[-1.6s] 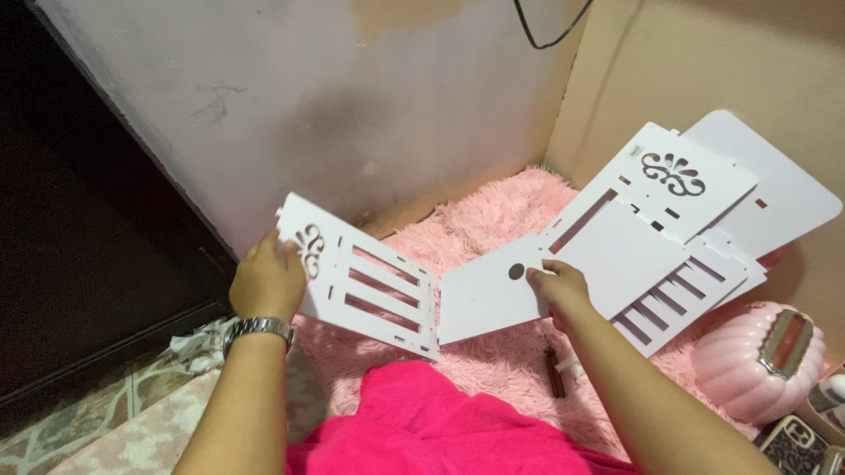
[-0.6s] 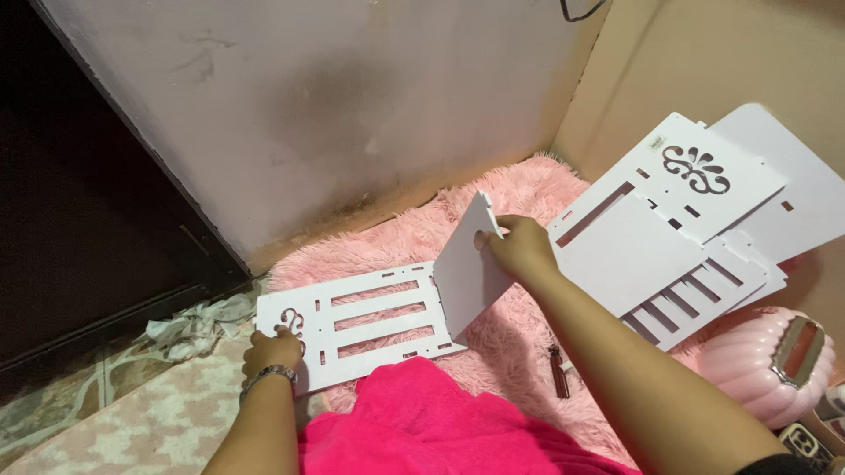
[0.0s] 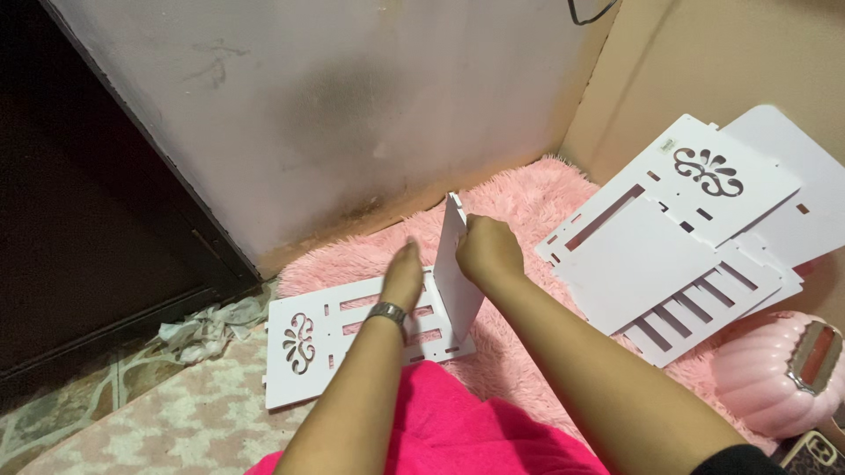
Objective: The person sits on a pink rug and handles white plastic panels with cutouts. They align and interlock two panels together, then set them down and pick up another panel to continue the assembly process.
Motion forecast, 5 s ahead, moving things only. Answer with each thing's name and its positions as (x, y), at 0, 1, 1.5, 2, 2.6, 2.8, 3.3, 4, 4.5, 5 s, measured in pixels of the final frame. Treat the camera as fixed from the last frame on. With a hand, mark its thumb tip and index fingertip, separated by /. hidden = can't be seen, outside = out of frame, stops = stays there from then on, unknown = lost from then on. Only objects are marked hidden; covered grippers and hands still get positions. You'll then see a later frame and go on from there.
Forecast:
white slotted panel with floral cutout: (346, 332) (346, 332) (346, 332) (346, 332) (346, 332) (346, 332) (346, 332) (346, 332) (346, 332) (364, 336)
small white panel with round hole: (453, 274) (459, 271) (460, 269) (460, 269) (461, 272) (462, 272) (456, 276) (460, 276) (457, 277) (485, 279)
left hand: (409, 237)/(414, 244) (433, 216)/(455, 228) (428, 214)/(452, 228) (429, 213)/(450, 228) (432, 218)/(452, 232) (436, 222)/(454, 233) (437, 221)/(458, 240) (447, 222)/(465, 240) (436, 217)/(452, 244) (357, 285)/(354, 303)
right hand: (462, 236)/(466, 235) (462, 236)/(452, 230) (466, 233)/(451, 228) (466, 230)/(452, 226) (465, 234)/(451, 232) (466, 237)/(452, 233) (456, 245)/(443, 239) (462, 245)/(446, 241) (456, 239)/(455, 235) (523, 269)/(532, 254)

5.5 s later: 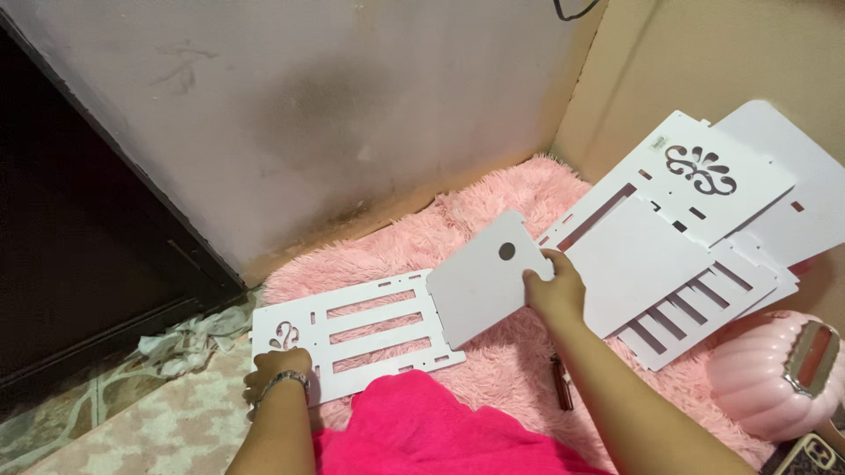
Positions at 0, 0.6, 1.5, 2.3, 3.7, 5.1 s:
white slotted panel with floral cutout: (353, 336) (349, 335) (344, 294) (357, 283) (386, 250) (407, 241)
small white panel with round hole: (485, 280) (466, 277) (461, 274) (480, 276) (496, 299) (501, 299)
left hand: (299, 360)/(265, 369) (256, 337)/(242, 367) (249, 268)/(244, 281) (290, 249)/(284, 252) (415, 311)/(403, 305) (436, 334)/(428, 323)
right hand: (529, 272)/(543, 252) (499, 270)/(512, 250) (490, 272)/(507, 252) (518, 280)/(537, 258) (540, 309)/(539, 307) (515, 326)/(521, 315)

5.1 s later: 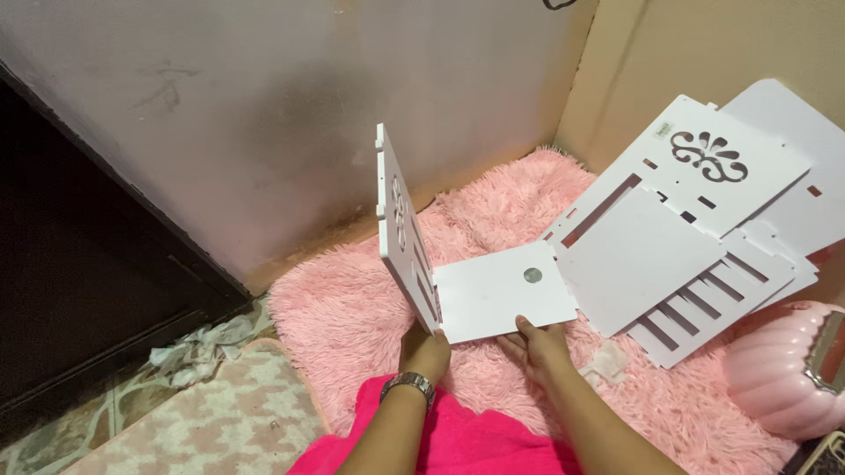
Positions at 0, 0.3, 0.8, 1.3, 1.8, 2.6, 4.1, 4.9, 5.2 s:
white slotted panel with floral cutout: (404, 237) (393, 243) (403, 239) (393, 243) (402, 239) (351, 276) (346, 350) stops
small white panel with round hole: (503, 292) (502, 288) (503, 291) (503, 294) (499, 289) (487, 263) (458, 269) (458, 282) (458, 285)
left hand: (438, 330)/(430, 319) (436, 330)/(433, 345) (438, 330)/(430, 321) (433, 330)/(429, 328) (433, 327)/(428, 314) (432, 331)/(423, 312) (449, 242)/(434, 238) (463, 248)/(460, 239) (467, 251)/(461, 244)
right hand: (518, 318)/(525, 308) (519, 312)/(523, 304) (517, 320)/(529, 311) (513, 321)/(525, 315) (511, 317)/(518, 308) (498, 280)/(516, 268) (460, 270)/(474, 244) (464, 283)/(468, 272) (460, 285)/(467, 273)

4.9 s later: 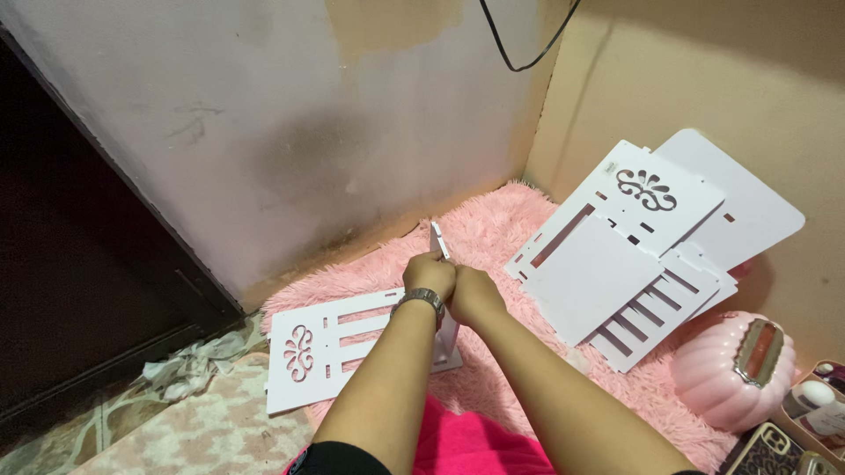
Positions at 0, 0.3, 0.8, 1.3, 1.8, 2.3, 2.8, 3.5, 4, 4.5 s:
white slotted panel with floral cutout: (350, 348) (350, 348) (350, 348) (362, 336) (362, 281) (377, 255) (388, 262) (395, 270) (412, 214) (423, 197)
small white panel with round hole: (445, 290) (445, 292) (446, 291) (463, 284) (483, 290) (465, 308) (460, 317) (454, 323) stops
left hand: (449, 260)/(446, 254) (452, 263)/(447, 258) (436, 263)/(438, 278) (310, 335)/(289, 345) (292, 269)/(295, 276) (340, 203)/(337, 199) (364, 213)/(355, 187) (381, 214)/(374, 194) (417, 213)/(399, 193) (445, 218)/(421, 194)
right hand: (450, 291)/(453, 282) (447, 292)/(452, 283) (459, 279)/(463, 278) (485, 273)/(492, 267) (522, 288)/(525, 287) (509, 315)/(510, 313) (497, 328)/(512, 331) (490, 318)/(502, 309) (470, 291)/(474, 285) (469, 263)/(461, 260)

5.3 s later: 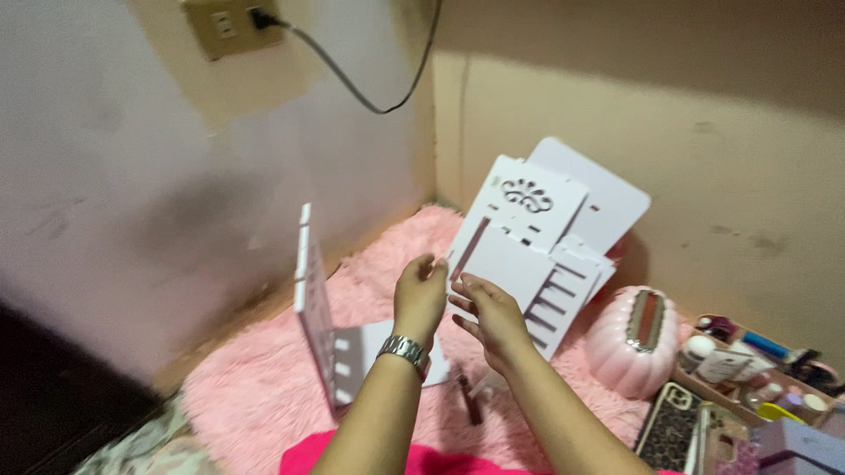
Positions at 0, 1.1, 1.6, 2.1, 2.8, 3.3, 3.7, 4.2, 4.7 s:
plain white panel with tabs: (508, 270) (508, 270) (494, 289) (490, 288) (540, 305) (583, 321) (585, 325) (583, 328) (568, 340)
left hand: (441, 258)/(432, 252) (497, 255)/(489, 257) (469, 268)/(452, 259) (467, 269)/(447, 257) (495, 269)/(487, 272) (535, 273)/(532, 285) (540, 271)/(535, 283) (541, 270)/(537, 284) (494, 266)/(492, 276)
right hand: (470, 282)/(459, 277) (545, 266)/(549, 261) (538, 271)/(547, 261) (528, 263)/(529, 262) (586, 273)/(584, 268) (631, 287)/(629, 282) (636, 291)/(632, 287) (626, 288)/(631, 282) (574, 249)/(583, 235)

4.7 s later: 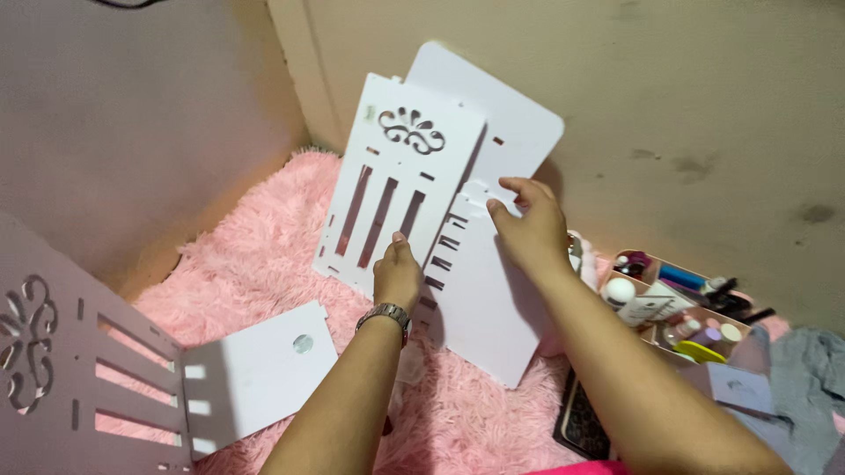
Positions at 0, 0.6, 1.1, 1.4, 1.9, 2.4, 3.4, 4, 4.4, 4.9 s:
white slotted floral panel with sticker: (393, 185) (372, 189) (353, 185) (354, 198) (275, 328) outside outside outside outside outside
small clear plastic bag: (411, 365) (411, 365) (411, 365) (411, 365) (411, 365) (411, 365) (411, 365) (392, 344) (390, 380) (348, 341)
left hand: (395, 235)/(399, 243) (363, 240)/(367, 243) (356, 243)/(359, 245) (338, 235)/(336, 236) (208, 213)/(177, 195) (112, 252)/(32, 190) (210, 276)/(208, 300) (177, 259)/(185, 219) (177, 278)/(204, 223) (212, 274)/(230, 218)
right hand: (492, 204)/(503, 183) (446, 180)/(458, 175) (423, 175)/(429, 171) (432, 182)/(438, 175) (427, 221)/(424, 209) (399, 262)/(391, 250) (385, 308)/(384, 290) (407, 374)/(387, 356) (411, 383)/(398, 365) (358, 342)/(355, 326)

